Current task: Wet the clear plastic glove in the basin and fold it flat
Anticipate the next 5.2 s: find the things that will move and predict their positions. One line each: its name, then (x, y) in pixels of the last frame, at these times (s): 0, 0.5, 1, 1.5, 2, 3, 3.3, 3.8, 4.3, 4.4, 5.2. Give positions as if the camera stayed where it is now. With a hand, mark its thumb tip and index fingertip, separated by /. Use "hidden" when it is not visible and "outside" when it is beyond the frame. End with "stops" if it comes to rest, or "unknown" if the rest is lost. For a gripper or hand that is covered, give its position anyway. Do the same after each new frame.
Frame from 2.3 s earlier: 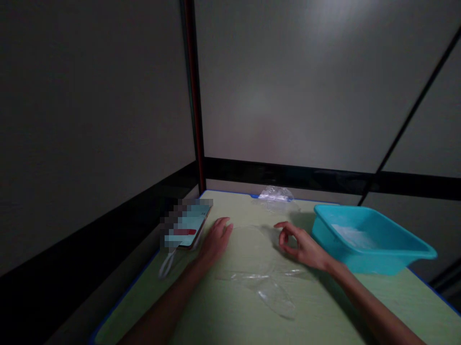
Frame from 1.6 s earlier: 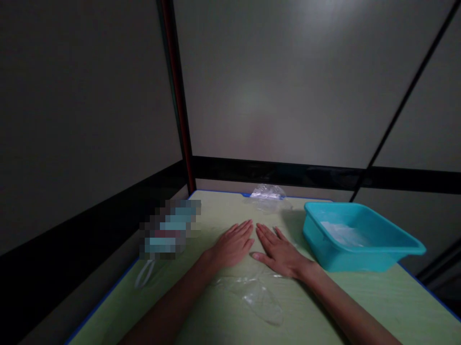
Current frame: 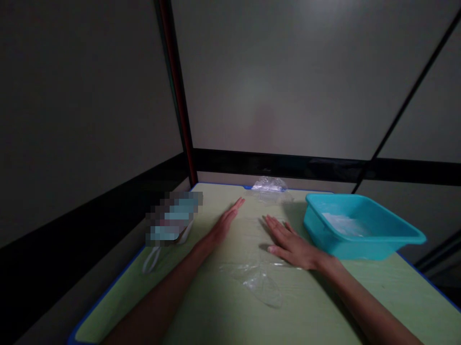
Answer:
clear plastic glove: (251, 249) (253, 251) (249, 248) (252, 247) (251, 246) (243, 245) (243, 244) (243, 242) (244, 242) (244, 243) (245, 238)
left hand: (237, 209)/(243, 198) (231, 230)/(249, 246) (233, 235)/(248, 250) (232, 231)/(245, 235) (230, 238)/(240, 233) (215, 294)/(219, 254) (210, 281)/(209, 238) (209, 280)/(211, 241) (216, 283)/(224, 259) (216, 284)/(223, 260) (235, 296)/(235, 257)
right hand: (269, 250)/(265, 220) (288, 320)/(272, 308) (291, 299)/(276, 295) (274, 249)/(273, 239) (272, 242)/(271, 233) (259, 256)/(252, 233) (264, 244)/(260, 231) (269, 242)/(261, 226) (270, 242)/(263, 226) (270, 241)/(263, 226) (244, 308)/(236, 257)

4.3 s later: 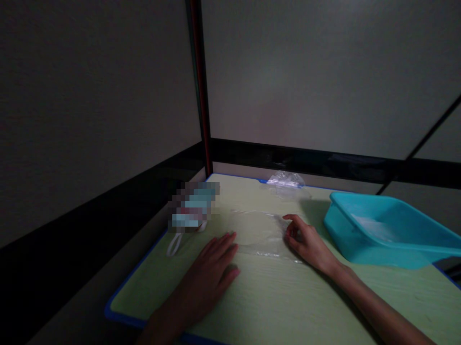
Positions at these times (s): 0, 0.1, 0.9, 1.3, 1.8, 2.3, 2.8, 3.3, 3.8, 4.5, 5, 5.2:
left hand: (236, 271)/(243, 249) (236, 272)/(242, 250) (255, 285)/(254, 248) (230, 283)/(228, 246) (269, 283)/(266, 245) (257, 284)/(257, 248) (219, 270)/(219, 236) (239, 274)/(245, 241) (238, 273)/(245, 242) (235, 261)/(240, 234) (226, 255)/(234, 235) (218, 255)/(227, 234)
right hand: (290, 236)/(282, 221) (290, 236)/(282, 220) (266, 298)/(256, 248) (269, 298)/(260, 243) (265, 301)/(258, 247) (265, 303)/(259, 247) (267, 304)/(259, 245) unknown

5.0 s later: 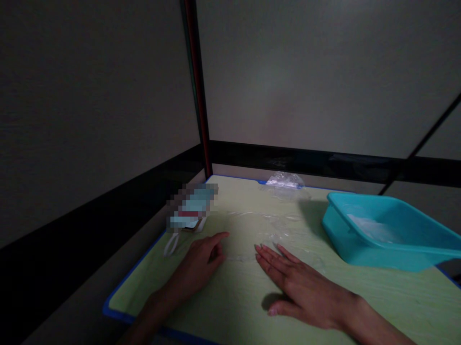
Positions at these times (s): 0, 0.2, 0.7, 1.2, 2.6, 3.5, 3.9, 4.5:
clear plastic glove: (261, 236) (261, 236) (261, 236) (261, 236) (258, 239) (251, 243) (253, 242) (261, 238)
left hand: (222, 255)/(230, 236) (214, 256)/(224, 234) (263, 289)/(266, 254) (226, 284)/(233, 250) (237, 278)/(247, 248) (235, 283)/(244, 251) (244, 299)/(257, 261) (282, 326)/(285, 271)

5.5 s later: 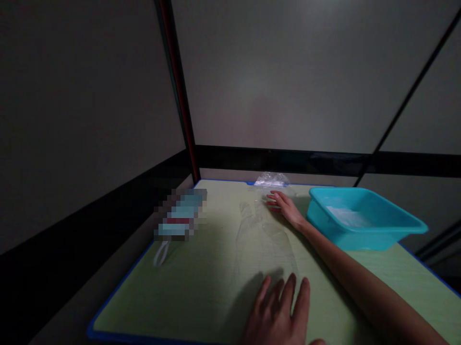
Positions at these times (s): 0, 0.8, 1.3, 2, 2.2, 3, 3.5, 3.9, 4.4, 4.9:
left hand: outside/(310, 284) (244, 218)/(245, 203) (245, 206)/(256, 211) (247, 200)/(263, 215) (246, 201)/(263, 216) (246, 202)/(264, 219) (246, 203)/(264, 219) (240, 198)/(260, 212) (244, 199)/(265, 214) (244, 198)/(264, 211)
right hand: (275, 194)/(270, 192) (279, 222)/(271, 216) (289, 208)/(278, 217) (272, 203)/(270, 221) (269, 206)/(269, 224) (267, 210)/(269, 228) (269, 213)/(271, 231) (277, 202)/(277, 221) (274, 206)/(274, 224) (284, 195)/(283, 214)

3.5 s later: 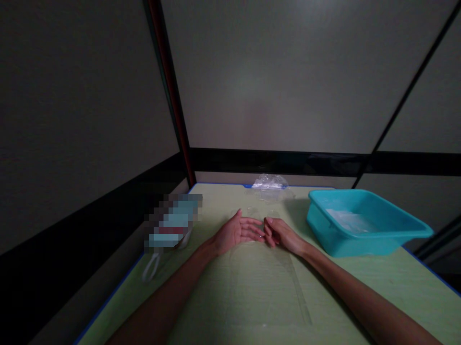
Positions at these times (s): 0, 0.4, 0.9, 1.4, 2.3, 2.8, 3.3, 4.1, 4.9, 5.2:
left hand: (243, 208)/(262, 225) (237, 204)/(258, 218) (241, 204)/(263, 220) (241, 203)/(262, 217) (243, 205)/(263, 221) (243, 206)/(262, 216) (244, 208)/(263, 220) (236, 199)/(259, 216) (247, 207)/(274, 234) (249, 209)/(275, 235)
right hand: (268, 218)/(270, 238) (275, 207)/(276, 227) (272, 211)/(273, 231) (283, 200)/(282, 220) (271, 216)/(275, 238) (268, 221)/(273, 242) (267, 221)/(273, 242) (270, 210)/(273, 231) (327, 323)/(321, 332) (330, 337)/(322, 343)

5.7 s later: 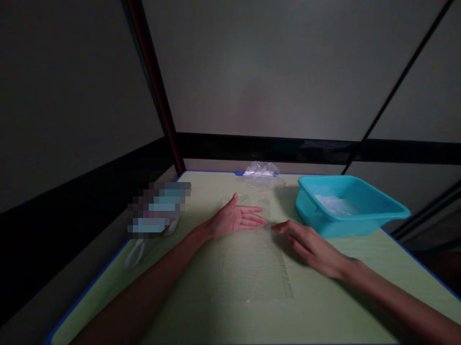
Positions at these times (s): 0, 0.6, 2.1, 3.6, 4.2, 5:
clear plastic glove: (251, 250) (251, 250) (250, 251) (243, 251) (252, 222) (244, 218)
left hand: (238, 192)/(265, 212) (232, 190)/(258, 207) (235, 195)/(259, 215) (236, 200)/(259, 221) (234, 197)/(260, 221) (234, 195)/(256, 214)
right hand: (290, 239)/(277, 236) (289, 234)/(280, 233) (304, 299)/(303, 303) (291, 281)/(269, 272) (274, 207)/(269, 218) (267, 202)/(269, 194)

